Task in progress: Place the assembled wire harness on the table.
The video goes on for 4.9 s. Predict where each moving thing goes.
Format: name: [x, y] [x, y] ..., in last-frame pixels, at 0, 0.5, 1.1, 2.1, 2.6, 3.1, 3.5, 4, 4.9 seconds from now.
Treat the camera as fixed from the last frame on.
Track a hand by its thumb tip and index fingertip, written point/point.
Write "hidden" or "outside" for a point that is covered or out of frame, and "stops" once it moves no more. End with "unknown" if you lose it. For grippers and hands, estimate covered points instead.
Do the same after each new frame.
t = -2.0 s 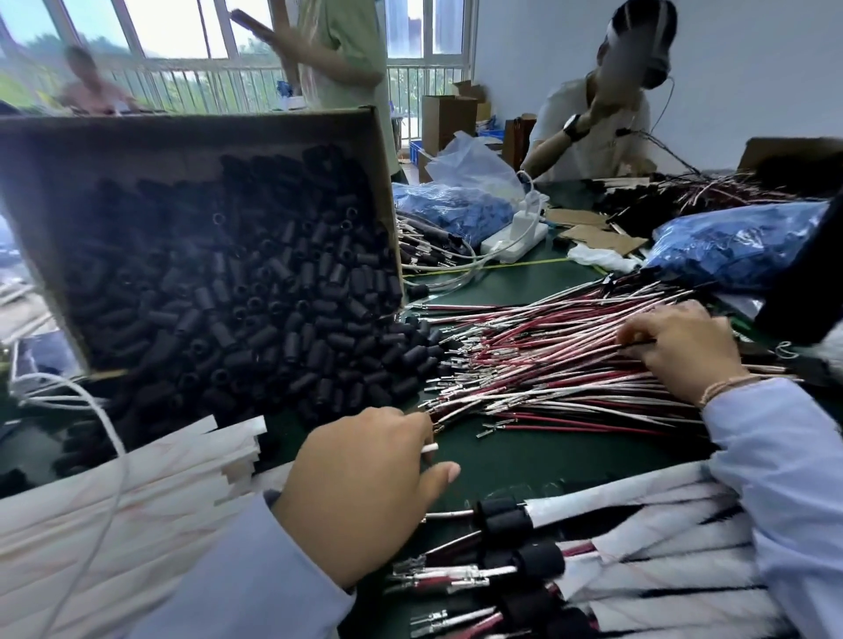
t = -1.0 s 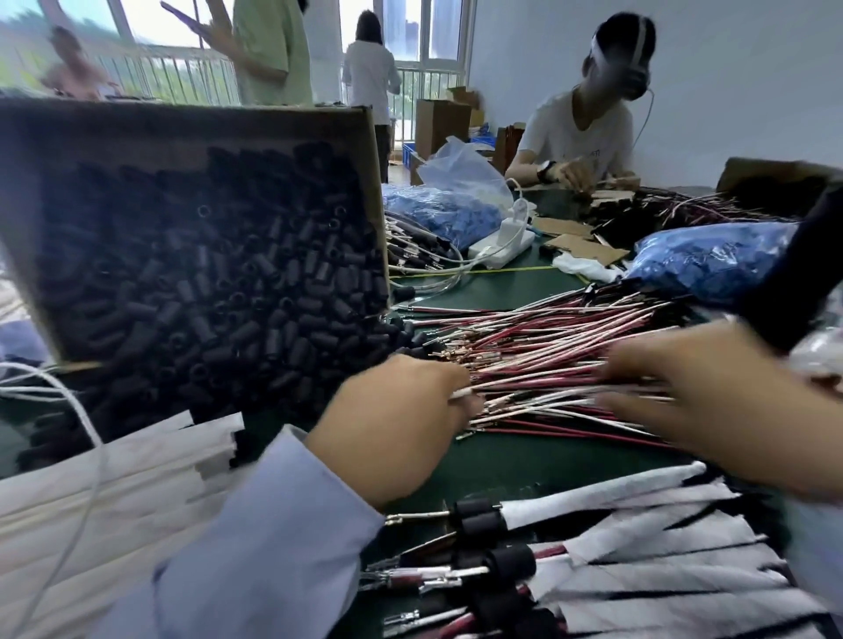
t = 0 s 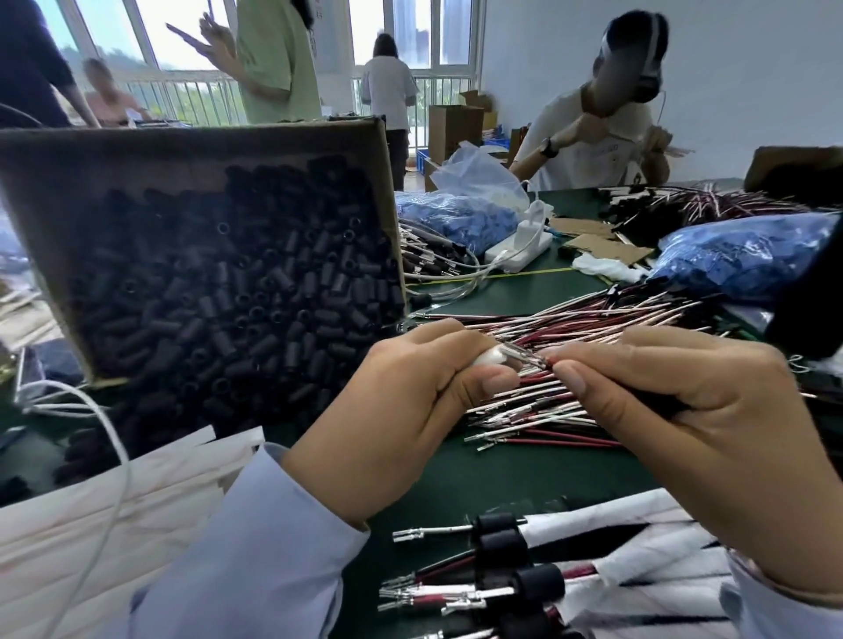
red and white wire harness: [537, 360] [528, 397] [527, 396] [218, 449] [532, 402] [464, 393] [472, 406] [476, 391] [482, 382]
white fabric sleeve: [489, 358] [491, 395] [483, 389] [283, 450] [532, 402] [675, 464] [683, 483] [696, 491] [720, 499]
left hand: [518, 350]/[492, 389] [545, 407]/[471, 407] [524, 400]/[457, 406] [565, 467]/[497, 492] [485, 416]/[433, 442] [435, 363]/[408, 424] [400, 432]/[388, 382] [400, 420]/[375, 398] [406, 342]/[441, 354]
right hand: [565, 369]/[531, 350] [540, 405]/[506, 398] [556, 406]/[538, 423] [482, 495]/[440, 450] [562, 419]/[548, 403] [472, 413]/[436, 387] [502, 410]/[487, 407] [503, 402]/[488, 395] [497, 392]/[489, 386]

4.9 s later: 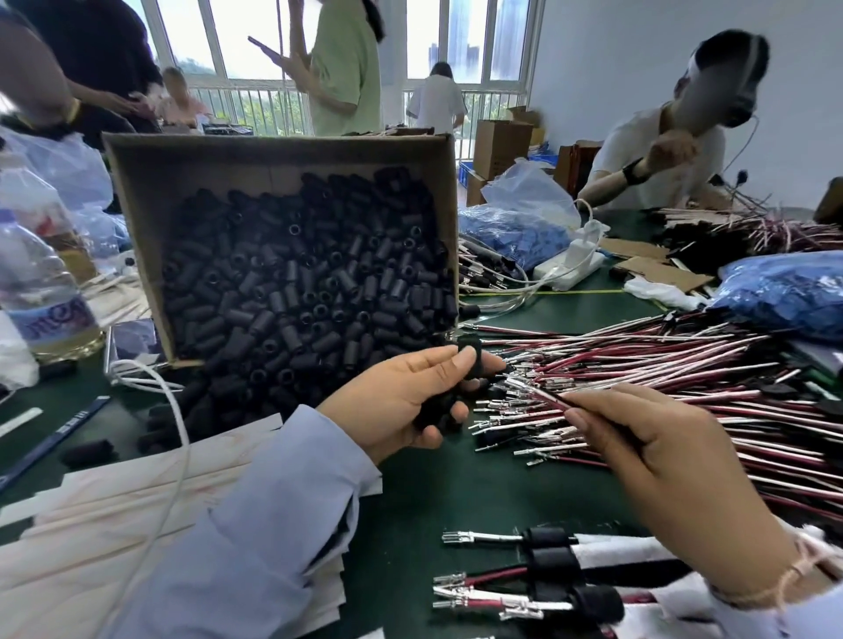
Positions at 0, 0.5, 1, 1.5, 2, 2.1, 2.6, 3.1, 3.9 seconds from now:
red and white wire harness: [547, 397] [555, 390] [550, 386] [551, 392] [552, 395] [552, 397] [544, 402] [534, 422] [542, 442]
white fabric sleeve: [806, 540] [822, 535] [842, 541] [832, 537] [836, 542] [837, 543] [842, 543] [840, 537] [822, 540]
black tube terminal: [469, 357] [483, 364] [500, 370] [508, 381] [509, 374] [509, 376] [503, 387] [495, 402] [575, 455]
left hand: [478, 351]/[508, 365] [491, 348]/[499, 356] [512, 355]/[522, 371] [529, 368]/[518, 379] [536, 338]/[525, 377] [538, 338]/[525, 379] [538, 342]/[518, 400] [536, 357]/[507, 419] [558, 426]/[542, 437]
right hand: [563, 408]/[552, 401] [585, 411]/[561, 370] [593, 413]/[570, 367] [589, 406]/[559, 383] [590, 415]/[563, 395] [587, 418]/[560, 397] [583, 422]/[551, 403] [572, 439]/[554, 446] [554, 471]/[574, 474]

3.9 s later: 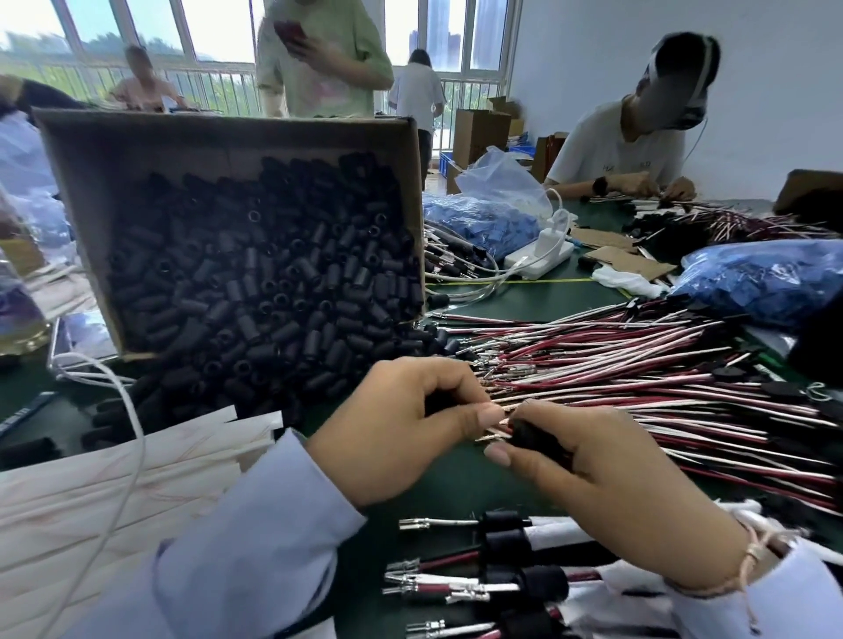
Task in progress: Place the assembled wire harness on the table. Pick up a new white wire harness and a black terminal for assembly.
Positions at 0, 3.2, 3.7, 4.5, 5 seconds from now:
red and white wire harness: [507, 428] hidden [584, 518] stops
white fabric sleeve: [744, 513] hidden hidden [568, 520] [568, 520]
black tube terminal: [537, 440] hidden [526, 521] stops
red and white wire harness: hidden [489, 521] [489, 463] [487, 371] [498, 379]
white fabric sleeve: hidden hidden hidden [295, 446] [446, 382]
black tube terminal: hidden hidden hidden [332, 344] [374, 381]
left hand: [506, 411]/[491, 422] [474, 546]/[411, 570] unknown
right hand: [497, 455]/[523, 458] [441, 512]/[439, 497] unknown

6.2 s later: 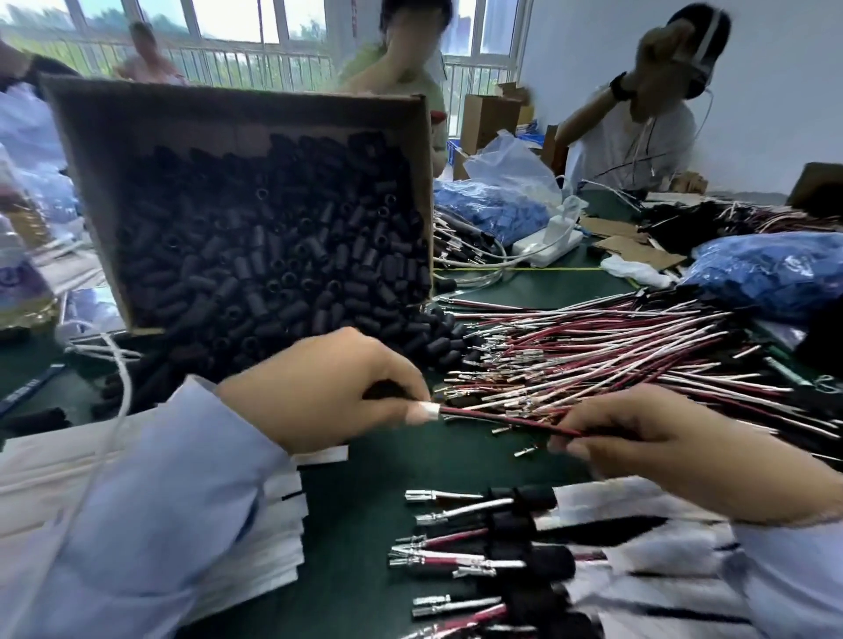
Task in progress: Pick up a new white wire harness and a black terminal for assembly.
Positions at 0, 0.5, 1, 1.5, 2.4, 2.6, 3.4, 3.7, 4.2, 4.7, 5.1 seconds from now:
red and white wire harness: [514, 420] [509, 477] [554, 403] [636, 509] [468, 390] [480, 340] [504, 365] [505, 367] [504, 368] [511, 382] [560, 398]
white fabric sleeve: [424, 411] [473, 474] [552, 405] [672, 495] [717, 463] [732, 428] hidden hidden [730, 458] stops
black tube terminal: [386, 391] [448, 437] [389, 383] [398, 391] [415, 406] [374, 328] [440, 357] [443, 352] [457, 350] [472, 365] [519, 374]
left hand: [447, 415]/[442, 418] [493, 500]/[482, 472] [469, 440]/[436, 424] [528, 488]/[528, 470] [491, 364]/[453, 421] [403, 290]/[419, 334] [475, 374]/[472, 371] [474, 365]/[470, 371] [504, 385]/[485, 360] [532, 396]/[485, 376] [513, 386]/[505, 415]
right hand: [558, 456]/[547, 456] [521, 485]/[529, 492] [679, 431]/[636, 379] [765, 371]/[778, 422] [488, 406]/[479, 407] [504, 350]/[488, 347] [522, 373]/[493, 358] [523, 369]/[494, 363] [516, 385]/[491, 359] [515, 382]/[478, 353] [518, 426]/[488, 386]

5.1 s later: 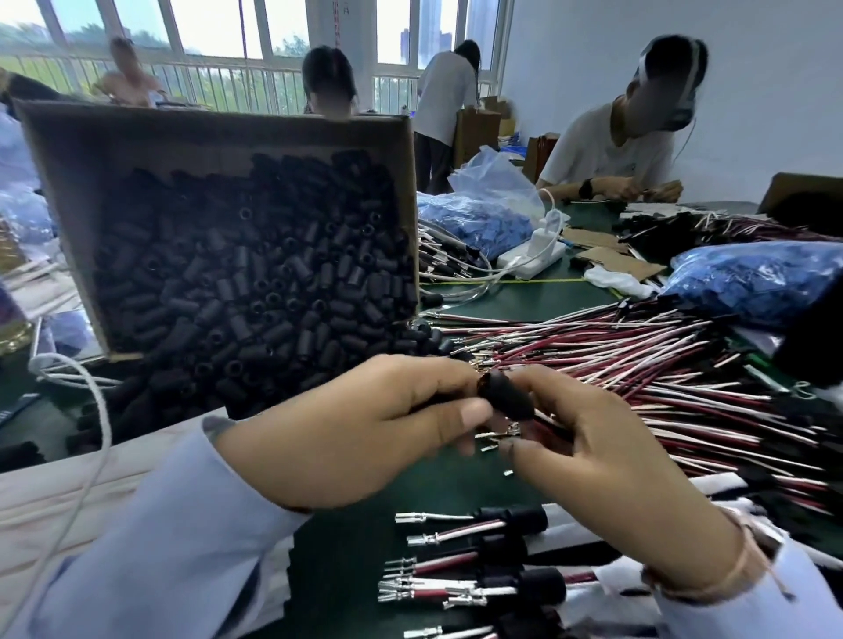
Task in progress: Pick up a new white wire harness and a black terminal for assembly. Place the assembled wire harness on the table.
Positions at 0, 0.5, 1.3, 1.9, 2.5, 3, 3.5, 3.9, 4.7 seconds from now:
red and white wire harness: [547, 422] [527, 444] [623, 558] stops
white fabric sleeve: [714, 484] [702, 485] [646, 554] stops
black tube terminal: [506, 395] [489, 428] [492, 558] stops
red and white wire harness: hidden hidden hidden hidden [631, 422] [453, 455] [444, 465] [459, 430] [515, 413]
white fabric sleeve: hidden hidden hidden hidden hidden hidden hidden [297, 526] [463, 421]
black tube terminal: hidden hidden hidden hidden [508, 382] [354, 487] [349, 446] [345, 408] hidden
left hand: [500, 412]/[492, 440] [494, 442]/[504, 418] [477, 583]/[414, 562] [525, 506]/[506, 488] [577, 446]/[548, 396] [437, 530]/[393, 530] [261, 578]/[224, 572] [444, 441]/[407, 413] [498, 431]/[431, 440]
right hand: [506, 450]/[475, 409] [474, 445]/[488, 430] [613, 381]/[616, 402] [701, 321]/[666, 303] unknown

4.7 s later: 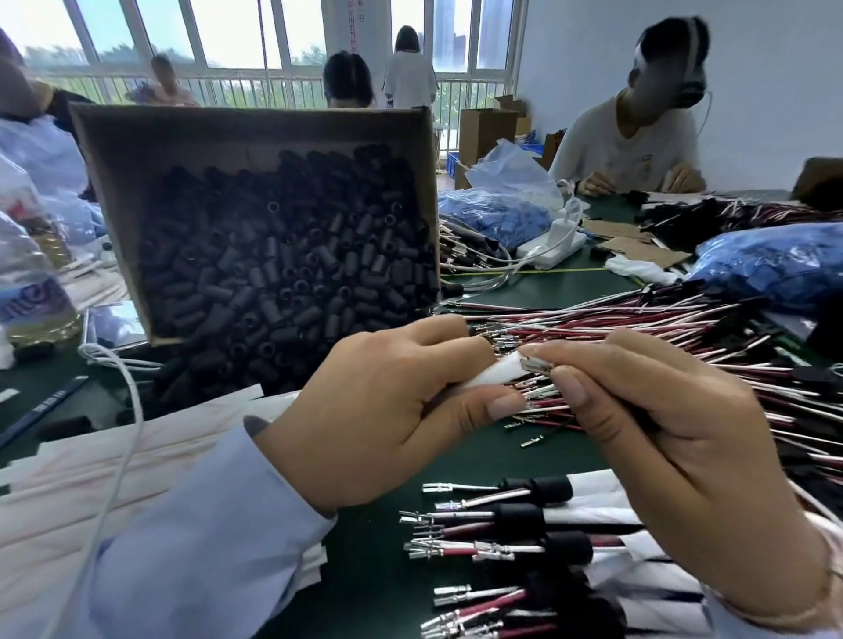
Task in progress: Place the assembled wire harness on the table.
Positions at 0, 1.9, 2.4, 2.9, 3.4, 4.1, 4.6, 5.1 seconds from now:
red and white wire harness: [540, 365] [567, 390] [560, 438] [521, 425] [531, 370] [532, 384] [527, 401] [513, 406]
white fabric sleeve: [490, 375] [445, 391] [560, 438] [760, 468] [789, 481] [840, 506] [841, 515] outside
black tube terminal: hidden hidden hidden [436, 424] [467, 359] [475, 369] [467, 395] [481, 396]
left hand: [524, 382]/[459, 397] [516, 444]/[410, 408] [603, 470]/[504, 432] [527, 398]/[476, 443] [496, 297]/[528, 334] [504, 333]/[532, 356] [508, 365]/[531, 393] [508, 348]/[516, 363]
right hand: [563, 371]/[523, 344] [641, 405]/[616, 414] [577, 459]/[556, 449] [366, 403]/[338, 357] [554, 384]/[533, 357] [555, 393]/[530, 375] [556, 404]/[525, 395] [523, 406]/[504, 408]

